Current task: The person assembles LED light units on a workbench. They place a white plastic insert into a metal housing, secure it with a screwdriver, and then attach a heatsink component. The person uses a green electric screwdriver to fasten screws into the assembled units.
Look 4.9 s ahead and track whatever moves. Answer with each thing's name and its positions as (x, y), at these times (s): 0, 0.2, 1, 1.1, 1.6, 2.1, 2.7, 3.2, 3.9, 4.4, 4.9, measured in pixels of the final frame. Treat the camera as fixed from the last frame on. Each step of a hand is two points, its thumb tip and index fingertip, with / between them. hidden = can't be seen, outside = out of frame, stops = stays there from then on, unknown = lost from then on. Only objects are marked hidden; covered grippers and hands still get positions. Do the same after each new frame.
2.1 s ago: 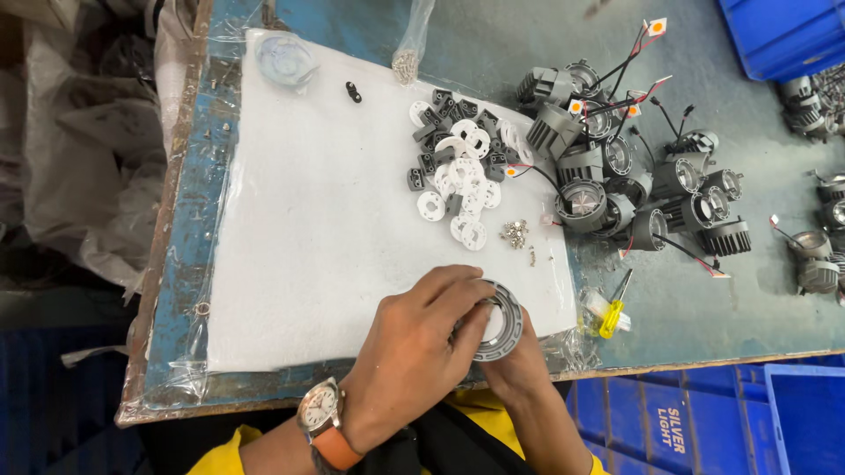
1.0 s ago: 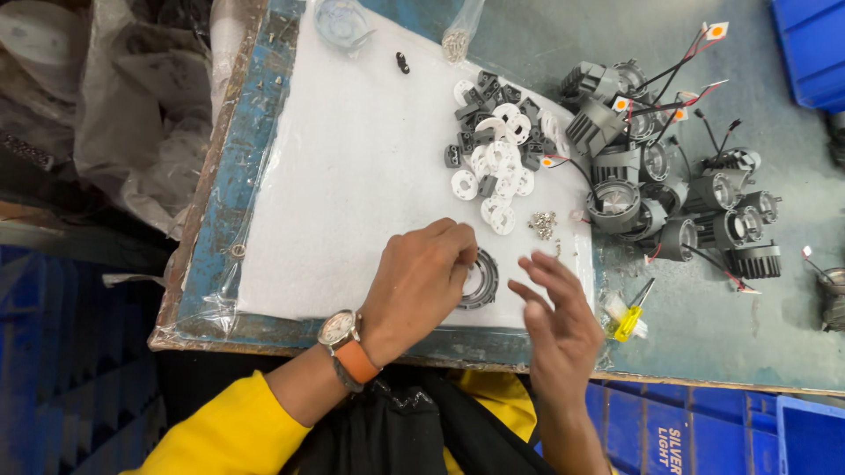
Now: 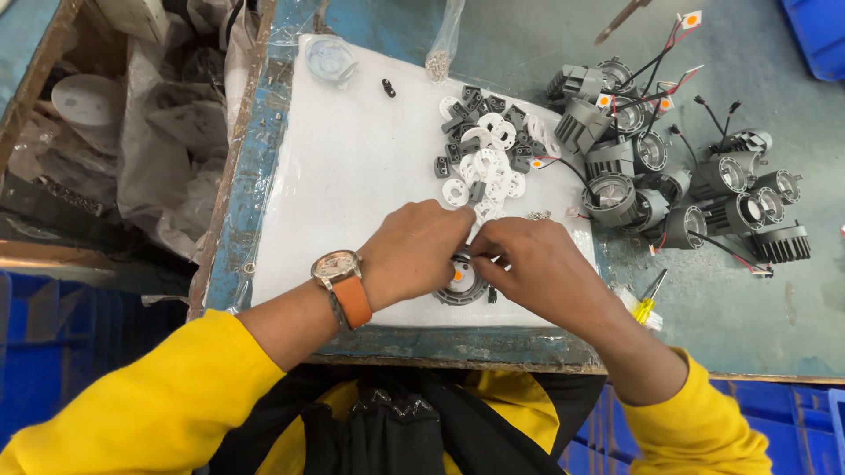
grey finned LED light housing with cable: (459, 278) (458, 278) (455, 273) (454, 272) (452, 274) (455, 273) (469, 289) (487, 312) (483, 318) (473, 329) (472, 331)
left hand: (447, 263)/(452, 240) (440, 259)/(443, 248) (437, 250)/(432, 242) (438, 245)/(433, 243) (445, 253)/(435, 241) (447, 252)/(437, 246) (459, 335)/(458, 255) (472, 334)/(475, 265) (484, 359)/(478, 283) (475, 372)/(471, 288) (473, 369)/(464, 292)
right hand: (479, 262)/(481, 253) (476, 263)/(477, 254) (472, 244)/(466, 247) (471, 245)/(465, 247) (472, 253)/(473, 248) (474, 250)/(474, 246) (479, 274)/(468, 253) (486, 297)/(480, 279) (497, 306)/(485, 279) (484, 319)/(474, 293) (476, 313)/(468, 294)

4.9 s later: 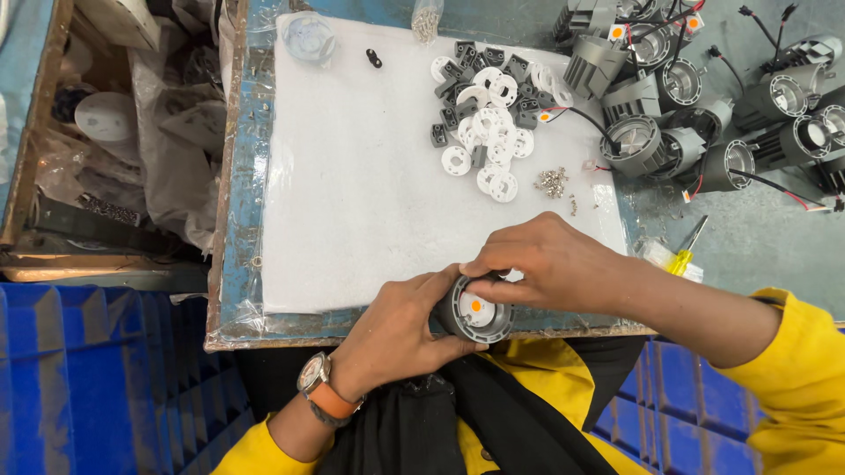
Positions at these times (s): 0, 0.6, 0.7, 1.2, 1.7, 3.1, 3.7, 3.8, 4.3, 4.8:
grey finned LED light housing with cable: (477, 309) (471, 303) (469, 301) (467, 298) (543, 282) (526, 299) (514, 297) (512, 302) stops
left hand: (480, 348)/(468, 267) (479, 338)/(459, 260) (478, 337)/(457, 260) (469, 335)/(453, 258) (505, 323)/(486, 240) (478, 308)/(469, 332) (469, 315)/(473, 309) (472, 321)/(470, 317) (463, 318)/(464, 317) (463, 317)/(465, 316)
right hand: (479, 290)/(470, 270) (493, 304)/(476, 283) (491, 309)/(472, 281) (484, 343)/(468, 286) (560, 311)/(568, 232) (492, 326)/(525, 286) (486, 323)/(499, 292) (487, 330)/(499, 301) (485, 331)/(504, 296) (490, 327)/(500, 285)

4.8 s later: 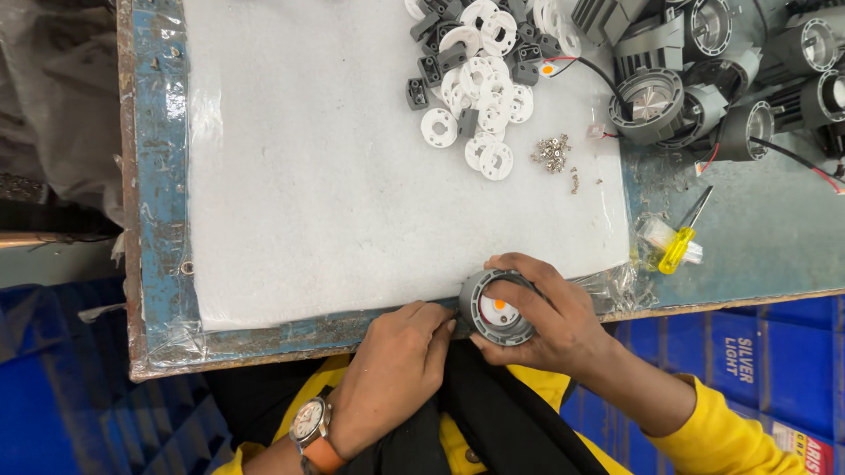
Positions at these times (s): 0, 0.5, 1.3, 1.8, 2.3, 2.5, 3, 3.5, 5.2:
grey finned LED light housing with cable: (499, 306) (519, 325) (498, 309) (507, 303) (492, 273) (475, 289) (467, 235) (442, 241) hidden
left hand: (449, 325)/(450, 322) (447, 319)/(447, 310) (444, 311)/(449, 307) (439, 327)/(439, 326) (525, 327)/(524, 222) (501, 332)/(478, 225) (491, 300)/(443, 191) (457, 285)/(449, 199) unknown
right hand: (479, 331)/(492, 288) (485, 358)/(568, 316) (471, 344)/(525, 293) (504, 348)/(554, 258) (518, 227)/(447, 243) (534, 248)/(486, 216) (463, 287)/(520, 161) (476, 290)/(477, 227) (544, 298)/(523, 286)

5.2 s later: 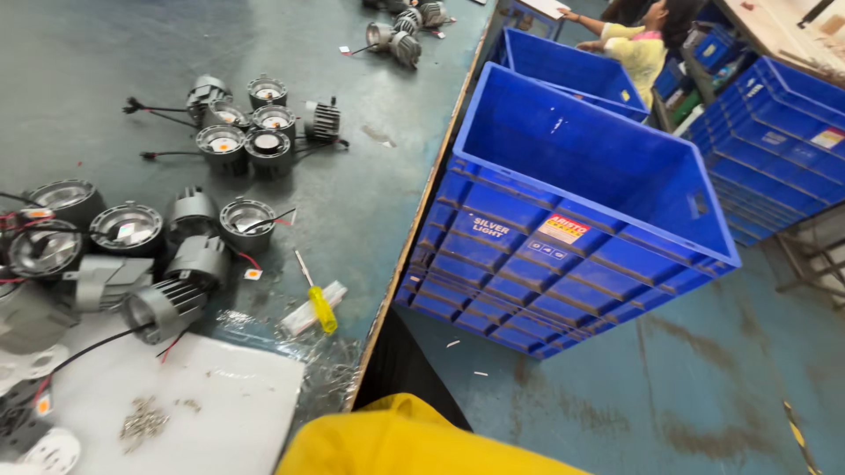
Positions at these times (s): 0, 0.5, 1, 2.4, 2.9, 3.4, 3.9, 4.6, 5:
small grey plastic block: hidden hidden hidden outside (194, 453) outside outside outside outside
right hand: outside outside (322, 474)/outside outside (203, 458)/(144, 456) outside outside outside outside

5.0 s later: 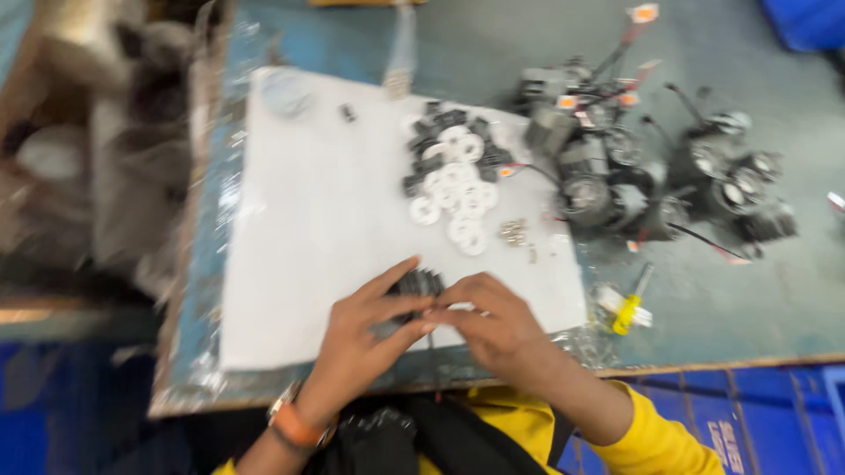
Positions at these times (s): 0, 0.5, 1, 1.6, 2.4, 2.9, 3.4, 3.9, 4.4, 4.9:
grey finned LED light housing with cable: (416, 294) (422, 295) (424, 283) (419, 283) stops
clear plastic screw bag: (400, 61) (400, 61) (400, 61) (400, 61) (516, 278) (503, 303) (565, 299) (586, 221) (563, 196) (570, 186)
left hand: (428, 327)/(428, 297) (428, 336)/(424, 323) (429, 322)/(425, 304) stops
right hand: (456, 323)/(432, 313) (454, 330)/(447, 321) (436, 312)/(442, 304) (407, 43)/(447, 17) (510, 253)/(544, 254) (504, 318)/(506, 267) (543, 345)/(533, 276) (586, 259)/(561, 219) (586, 207)/(568, 156) (596, 171)/(595, 165)

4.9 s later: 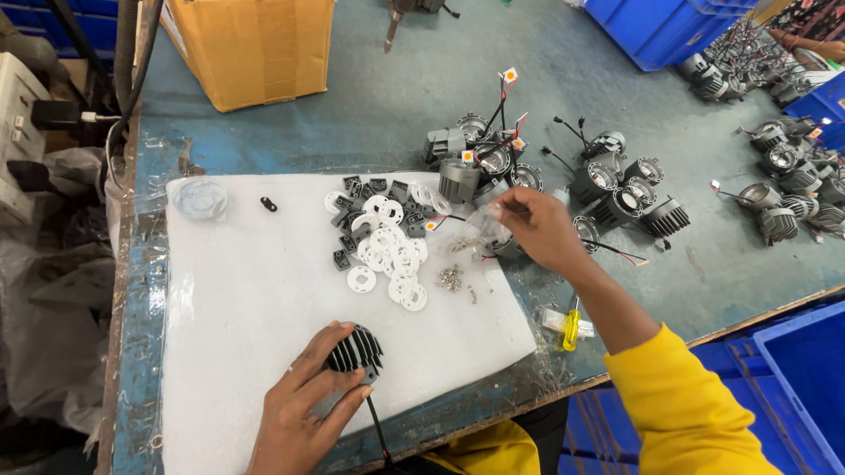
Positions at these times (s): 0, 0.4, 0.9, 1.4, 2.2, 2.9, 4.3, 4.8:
grey finned LED light housing with cable: (353, 354) (353, 355) (354, 355) (352, 355) (358, 357) (357, 359) (362, 344) (362, 337)
small grey plastic block: (366, 376) (368, 375) (369, 375) (366, 375) (370, 373) (369, 375) (370, 364) (369, 359)
clear plastic screw bag: (481, 231) (463, 235) (462, 235) (373, 190) (364, 248) stops
yellow-handled screwdriver: (572, 322) (572, 322) (572, 322) (572, 322) (572, 322) (572, 322) (572, 322) (635, 302)
left hand: (366, 390)/(362, 379) (369, 394)/(363, 384) (369, 394)/(363, 386) (367, 393)/(362, 382) (371, 396)/(365, 383) (370, 392)/(361, 379) (368, 377)/(355, 371) (369, 371)/(358, 366)
right hand: (497, 215)/(496, 209) (487, 208)/(486, 201) (480, 205)/(474, 200) (430, 158)/(442, 150) (423, 344)/(405, 335) (395, 342)/(384, 298) (570, 336)/(589, 302) (634, 325)/(644, 319)

